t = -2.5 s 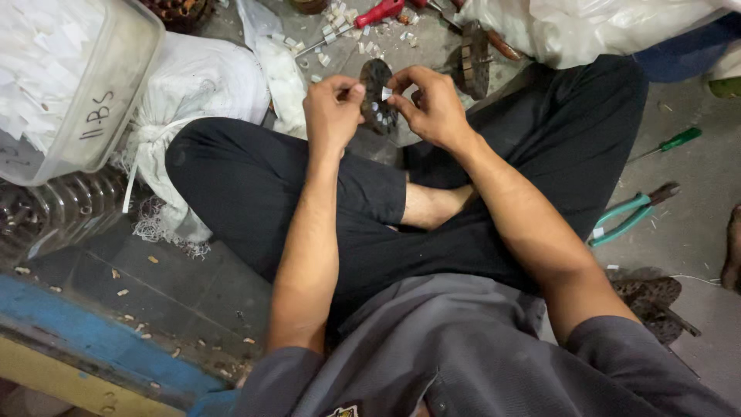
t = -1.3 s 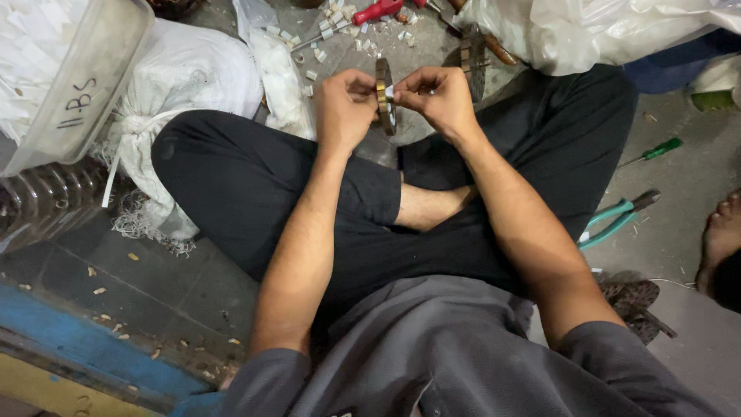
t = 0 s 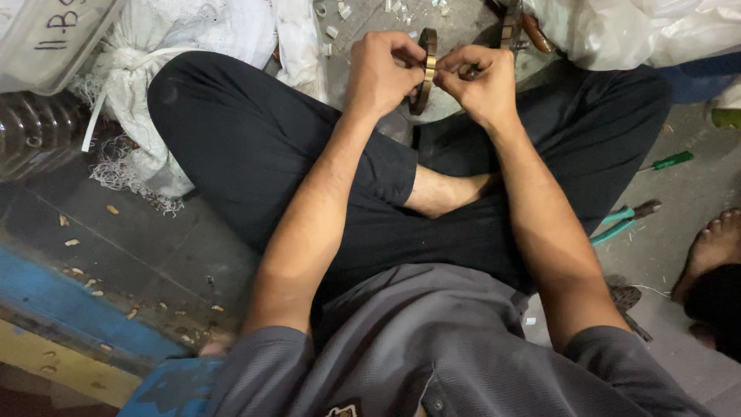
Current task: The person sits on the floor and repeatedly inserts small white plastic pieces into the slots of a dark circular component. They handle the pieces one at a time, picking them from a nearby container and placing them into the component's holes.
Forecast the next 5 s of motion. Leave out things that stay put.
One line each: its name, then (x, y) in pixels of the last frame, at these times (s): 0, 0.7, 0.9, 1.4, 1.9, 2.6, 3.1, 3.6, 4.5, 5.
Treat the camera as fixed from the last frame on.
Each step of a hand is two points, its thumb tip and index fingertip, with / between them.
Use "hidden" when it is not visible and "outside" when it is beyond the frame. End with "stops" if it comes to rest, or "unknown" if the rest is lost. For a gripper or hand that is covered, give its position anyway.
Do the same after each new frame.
dark circular slotted stator with shaft: (424, 72) (433, 73) (440, 79) (467, 85) stops
small white plastic piece: hidden hidden hidden (474, 84) (456, 52) (465, 60) (463, 65) (471, 59) (460, 74) (457, 64)
bunch of white plastic pieces: hidden hidden (475, 87) (475, 98) (499, 85) (506, 85) hidden hidden hidden hidden
left hand: (419, 70)/(423, 57) (430, 69)/(428, 55) (428, 68)/(442, 46) (462, 82)/(463, 69) (451, 48)/(445, 43) (463, 60)/(455, 57) (457, 60)/(455, 56) (468, 71)/(467, 46) (457, 70)/(454, 69) (441, 62)/(438, 53)
right hand: (436, 74)/(442, 68) (442, 77)/(446, 71) (472, 51)/(456, 54) (514, 25)/(457, 55) (507, 57)/(496, 60) (472, 64)/(475, 64) (466, 67)/(473, 58) (483, 57)/(485, 56) (467, 71)/(472, 73) (458, 72)/(466, 56)

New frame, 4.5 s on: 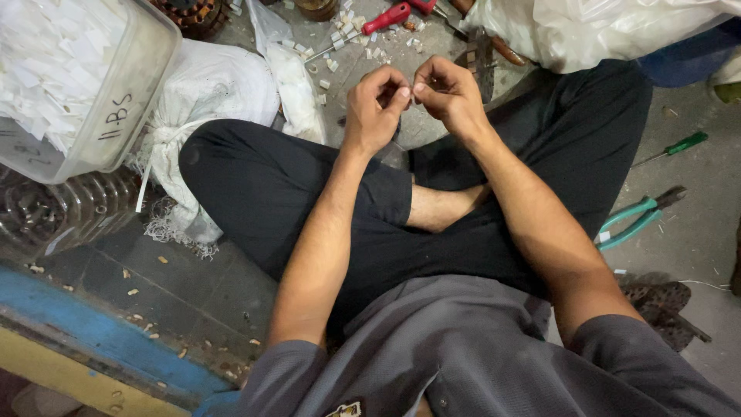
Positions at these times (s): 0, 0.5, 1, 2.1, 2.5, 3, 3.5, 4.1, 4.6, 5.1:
dark circular slotted stator with shaft: (386, 101) (386, 101) (394, 95) (403, 90) (398, 89) (396, 89) (388, 103) stops
small white plastic piece: (411, 91) (407, 85) (391, 86) (410, 86) (408, 85) hidden hidden hidden hidden hidden
left hand: (407, 89)/(404, 89) (386, 86)/(380, 80) (387, 88)/(383, 84) (393, 88)/(396, 82) (392, 88)/(396, 80) (399, 87)/(396, 76) (392, 74)/(391, 68) (390, 80)/(382, 47) (404, 79)/(402, 75) (402, 76)/(406, 58)
right hand: (417, 88)/(423, 88) (409, 90)/(413, 76) (396, 90)/(397, 77) (418, 89)/(420, 82) (413, 86)/(416, 80) (410, 84)/(415, 80) (450, 39)/(415, 68) (403, 93)/(410, 74) (414, 78)/(418, 70) (409, 89)/(412, 80)

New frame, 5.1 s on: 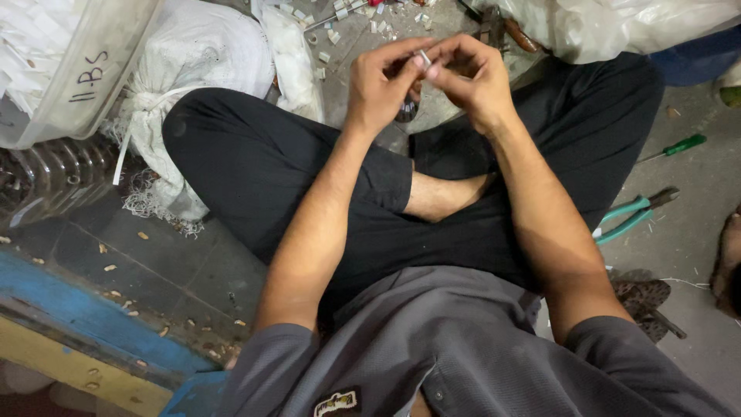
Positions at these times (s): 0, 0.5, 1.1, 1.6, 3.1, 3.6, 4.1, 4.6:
dark circular slotted stator with shaft: (406, 93) (406, 93) (406, 93) (412, 86) (420, 72) (418, 69) (413, 62) (409, 62)
small white plastic piece: (424, 59) (432, 59) (427, 70) (421, 79) (427, 66) hidden hidden hidden
left hand: (423, 56)/(430, 35) (427, 60)/(426, 50) (426, 68)/(417, 68) (409, 65)/(396, 73) (408, 69)/(411, 61) (408, 69)/(411, 59) (408, 56)/(407, 50) (398, 54)/(400, 51)
right hand: (429, 72)/(433, 61) (438, 61)/(444, 55) (430, 74)/(432, 56) (424, 87)/(428, 70) (431, 69)/(435, 55) (432, 66)/(433, 60) (430, 60)/(428, 54) (428, 55)/(425, 50)

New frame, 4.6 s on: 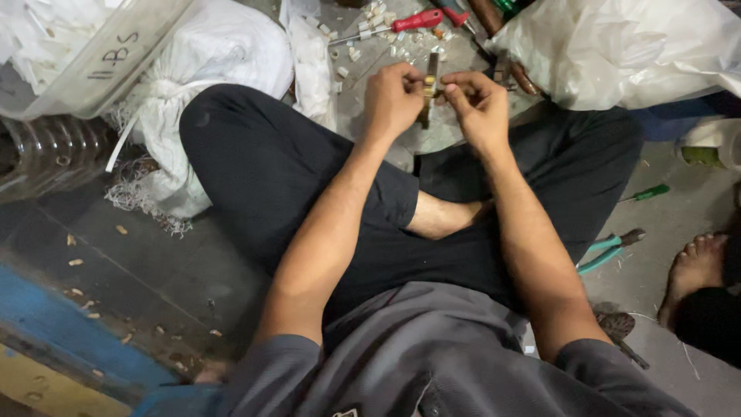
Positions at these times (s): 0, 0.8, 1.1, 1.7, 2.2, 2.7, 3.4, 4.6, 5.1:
dark circular slotted stator with shaft: (430, 90) (441, 101) (441, 100) (441, 102) (441, 104) (443, 105) (452, 112) stops
left hand: (418, 81)/(420, 78) (429, 98)/(429, 94) (430, 98)/(431, 94) (432, 98)/(432, 92) (422, 99)/(424, 93) (424, 102)/(425, 97) (463, 125)/(462, 114) (448, 94)/(458, 82) (458, 97)/(456, 91)
right hand: (447, 86)/(445, 81) (450, 98)/(450, 93) (451, 100)/(450, 94) (449, 99)/(451, 94) (444, 107)/(444, 96) (446, 107)/(445, 96) (512, 73)/(454, 68) (447, 118)/(456, 96) (461, 102)/(468, 96)

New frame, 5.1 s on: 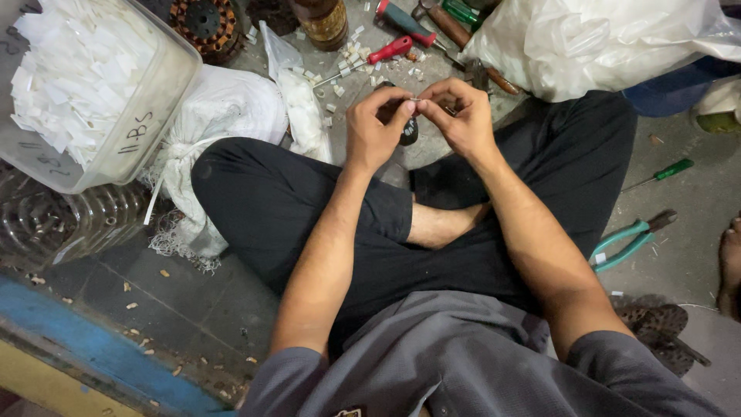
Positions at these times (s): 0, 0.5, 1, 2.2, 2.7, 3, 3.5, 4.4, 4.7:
left hand: (412, 102)/(410, 96) (411, 113)/(408, 110) (404, 105)/(402, 96) (395, 99)/(396, 95) (394, 112)/(398, 99) (397, 112)/(401, 99) (399, 110)/(400, 97) (403, 99)/(402, 92) (399, 102)/(398, 90)
right hand: (421, 105)/(426, 98) (418, 115)/(424, 113) (420, 105)/(422, 92) (413, 111)/(416, 95) (411, 110)/(413, 104) (413, 111)/(417, 106) (418, 111)/(418, 104) (429, 82)/(411, 78) (411, 116)/(415, 109)

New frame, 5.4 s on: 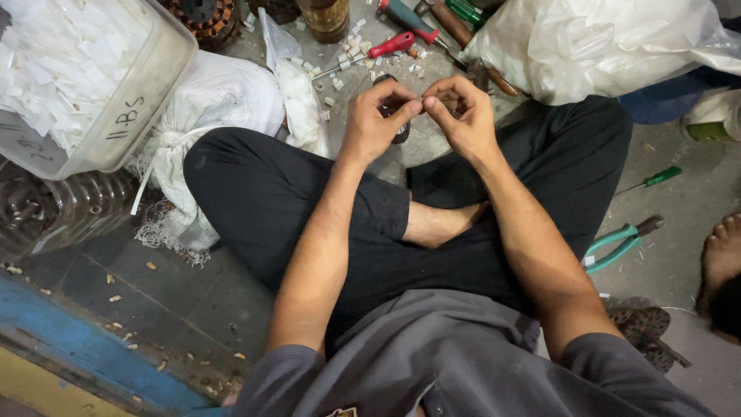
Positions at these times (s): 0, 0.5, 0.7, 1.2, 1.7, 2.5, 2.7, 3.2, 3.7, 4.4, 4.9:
dark circular slotted stator with shaft: (393, 110) (393, 110) (393, 110) (397, 112) (407, 107) (406, 106) (407, 105) (405, 107) (403, 101) (391, 103) (389, 86)
small white plastic piece: (423, 103) (415, 112) (419, 105) (407, 102) (412, 105) (414, 103) (412, 102) hidden hidden (388, 102) hidden
left hand: (420, 104)/(413, 102) (411, 119)/(405, 115) (418, 113)/(414, 107) (387, 97)/(381, 97) (399, 102)/(400, 95) (402, 102)/(401, 94) (397, 100)/(399, 91) (397, 102)/(401, 94) (394, 98)/(397, 89) (373, 99)/(372, 95) (432, 120)/(433, 110)
right hand: (427, 101)/(430, 97) (420, 113)/(419, 102) (422, 109)/(423, 98) (413, 105)/(414, 95) (417, 103)/(418, 97) (423, 115)/(426, 97) (418, 108)/(420, 102) (415, 109)/(418, 106) (414, 102)/(416, 100) (435, 70)/(412, 88) (452, 62)/(408, 79)

